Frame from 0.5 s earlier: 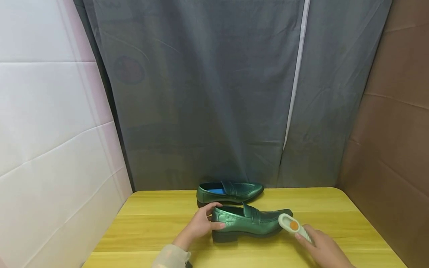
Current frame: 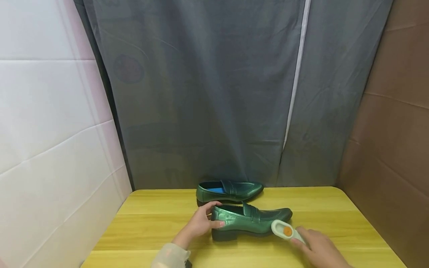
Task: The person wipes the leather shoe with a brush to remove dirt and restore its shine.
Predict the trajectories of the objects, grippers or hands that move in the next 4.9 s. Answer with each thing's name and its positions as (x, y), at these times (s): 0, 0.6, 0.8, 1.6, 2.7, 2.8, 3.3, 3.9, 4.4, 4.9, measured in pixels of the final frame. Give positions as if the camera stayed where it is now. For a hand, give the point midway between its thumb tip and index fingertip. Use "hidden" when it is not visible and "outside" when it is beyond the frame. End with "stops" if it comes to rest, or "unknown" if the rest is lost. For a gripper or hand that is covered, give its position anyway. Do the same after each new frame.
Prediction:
pale green shoe brush with orange button: (289, 232) (267, 233) (260, 235) (241, 236) (223, 237) (223, 236) (223, 234) (229, 230) (250, 227) (263, 229)
right hand: (283, 237) (264, 238) (257, 237) (238, 236) (220, 237) (221, 236) (220, 234) (227, 232) (246, 229) (257, 232)

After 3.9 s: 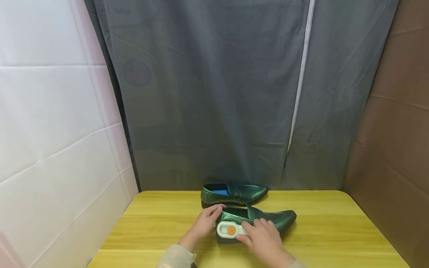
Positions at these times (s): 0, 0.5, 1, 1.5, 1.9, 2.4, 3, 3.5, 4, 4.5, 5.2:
green leather loafer: (254, 222) (254, 224) (253, 224) (253, 225) (254, 226) (255, 227) (255, 228) (255, 230) (255, 231) stops
pale green shoe brush with orange button: (233, 231) (254, 229) (267, 231) (277, 231) (283, 230) (293, 231) (300, 230) (304, 230) (310, 228) (306, 225) (296, 232)
left hand: (215, 206) (215, 206) (215, 206) (216, 207) (217, 209) (217, 211) (221, 214) stops
right hand: (231, 233) (250, 231) (262, 234) (271, 236) (277, 235) (287, 238) (293, 235) (298, 235) (304, 233) (299, 231) (289, 239)

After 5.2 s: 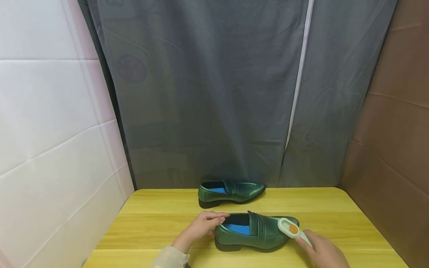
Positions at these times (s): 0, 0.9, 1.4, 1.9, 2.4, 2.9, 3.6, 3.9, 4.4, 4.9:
pale green shoe brush with orange button: (294, 231) (282, 233) (283, 232) (274, 229) (267, 225) (262, 221) (275, 222) (275, 222) (278, 222) (279, 223)
right hand: (287, 238) (275, 239) (276, 238) (268, 235) (261, 226) (256, 224) (267, 225) (268, 225) (271, 229) (272, 229)

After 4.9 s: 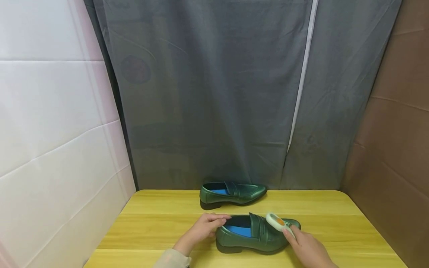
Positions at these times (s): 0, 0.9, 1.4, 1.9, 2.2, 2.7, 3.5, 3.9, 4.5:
pale green shoe brush with orange button: (281, 225) (286, 226) (294, 225) (303, 225) (304, 225) (305, 224) (303, 222) (300, 221) (292, 221)
right hand: (274, 231) (280, 229) (288, 232) (296, 231) (297, 231) (299, 230) (296, 228) (294, 228) (286, 228)

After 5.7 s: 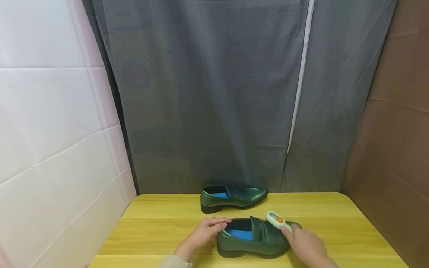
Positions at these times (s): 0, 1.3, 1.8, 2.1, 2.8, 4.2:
pale green shoe brush with orange button: (280, 223) (266, 217) (261, 216) (263, 216) (269, 217) (281, 222)
right hand: (276, 231) (263, 226) (259, 224) (261, 224) (266, 224) (277, 230)

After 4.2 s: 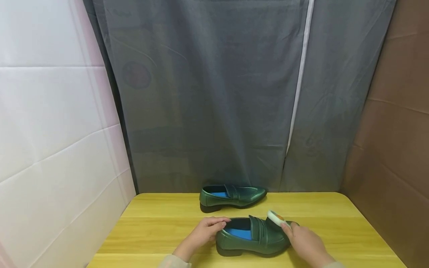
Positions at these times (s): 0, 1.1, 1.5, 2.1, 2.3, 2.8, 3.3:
pale green shoe brush with orange button: (280, 221) (301, 223) (306, 223) stops
right hand: (275, 229) (296, 229) (299, 230) stops

